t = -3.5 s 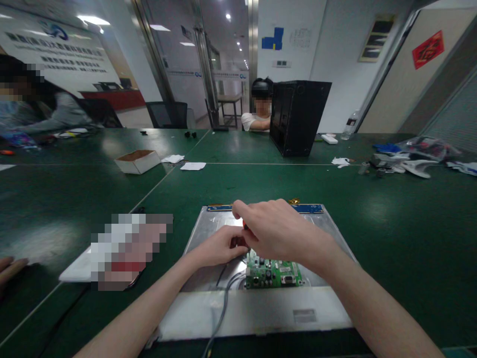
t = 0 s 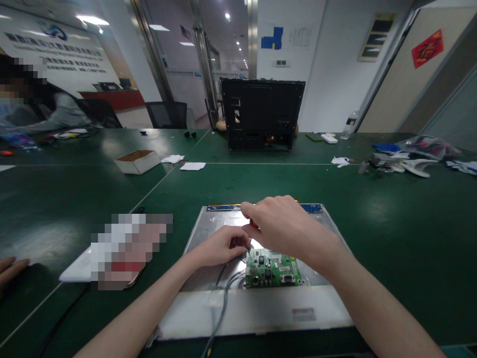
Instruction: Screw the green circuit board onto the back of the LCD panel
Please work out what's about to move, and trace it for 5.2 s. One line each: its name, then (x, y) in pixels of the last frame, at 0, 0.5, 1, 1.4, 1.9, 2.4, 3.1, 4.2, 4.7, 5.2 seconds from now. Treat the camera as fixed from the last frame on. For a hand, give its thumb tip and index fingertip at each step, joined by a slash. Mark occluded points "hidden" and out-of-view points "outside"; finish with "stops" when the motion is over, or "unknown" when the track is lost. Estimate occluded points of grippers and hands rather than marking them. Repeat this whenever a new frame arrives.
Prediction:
right hand: (247, 224)/(251, 222) (242, 232)/(245, 222) (248, 232)/(244, 222) (241, 226)/(248, 223) (247, 231)/(246, 222) (249, 231)/(242, 221) (247, 231)/(241, 221) (246, 229)/(247, 224) (246, 231)/(245, 228) (241, 228)/(248, 225)

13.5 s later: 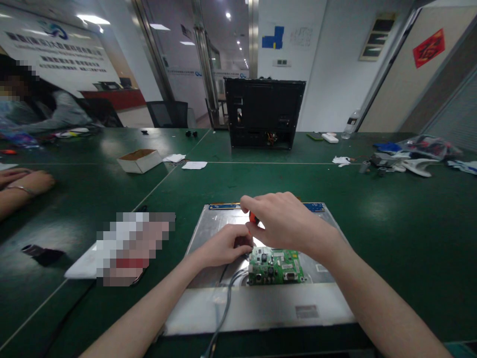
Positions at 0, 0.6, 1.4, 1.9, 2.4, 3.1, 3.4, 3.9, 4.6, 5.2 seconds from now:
red and black screwdriver: (254, 219) (254, 219) (255, 217) (263, 210) (268, 204) (277, 197) (280, 196) (277, 199) (276, 209) (278, 213)
left hand: (250, 249)/(251, 250) (251, 250)/(251, 250) (250, 250)/(252, 251) (244, 239)/(248, 240) (247, 236)/(250, 236) (238, 240)/(241, 244) (244, 275)/(251, 281) (248, 280)/(253, 285) stops
right hand: (251, 222)/(249, 217) (252, 220)/(250, 216) (249, 218)/(252, 213) (256, 211)/(259, 204) (259, 206)/(265, 200) (268, 200)/(275, 193) (269, 200)/(278, 192) (265, 202)/(273, 193) (265, 216)/(267, 206) (269, 221)/(271, 210)

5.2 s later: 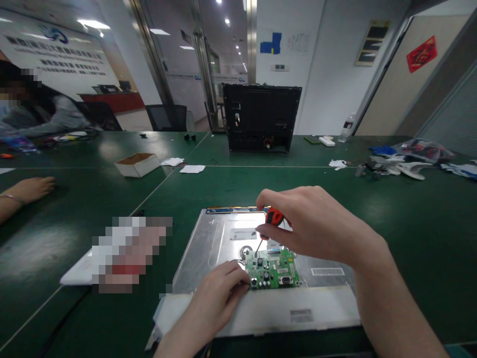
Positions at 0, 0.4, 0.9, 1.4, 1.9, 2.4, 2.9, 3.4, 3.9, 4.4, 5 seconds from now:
red and black screwdriver: (272, 219) (265, 239) (258, 252) (250, 259) (244, 266) (241, 273) (243, 277) (242, 272) (246, 266) (245, 270) (245, 274)
left hand: (242, 284)/(251, 291) (245, 285)/(251, 292) (244, 286)/(252, 286) (242, 287)/(251, 289) (239, 287)/(248, 291) (237, 288)/(240, 300) (240, 288)/(249, 289) (239, 287)/(248, 289) (240, 288)/(248, 290) (237, 289)/(244, 296) (237, 289)/(248, 289)
right hand: (263, 227)/(265, 216) (256, 250)/(258, 239) (257, 262)/(254, 257) (251, 266)/(249, 264) (246, 275)/(242, 268) (240, 274)/(244, 273) (248, 284)/(246, 279) (243, 271)/(245, 269) (244, 266)/(247, 264) (248, 272)/(245, 268) (250, 281)/(246, 272)

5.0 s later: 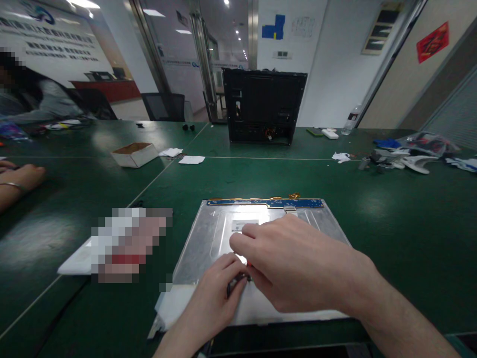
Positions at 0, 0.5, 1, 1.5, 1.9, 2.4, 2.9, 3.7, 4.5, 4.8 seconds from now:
red and black screwdriver: (249, 266) (249, 268) (253, 261) (252, 255) (250, 260) (249, 265) (252, 264) (249, 262) (250, 261) (249, 267)
right hand: (255, 273)/(251, 265) (257, 276)/(249, 268) (251, 265)/(251, 258) (248, 254)/(250, 251) (252, 262)/(250, 260) (256, 277)/(251, 266) (251, 273)/(253, 266) (253, 266)/(249, 261) (248, 261)/(248, 259) (254, 272)/(248, 266)

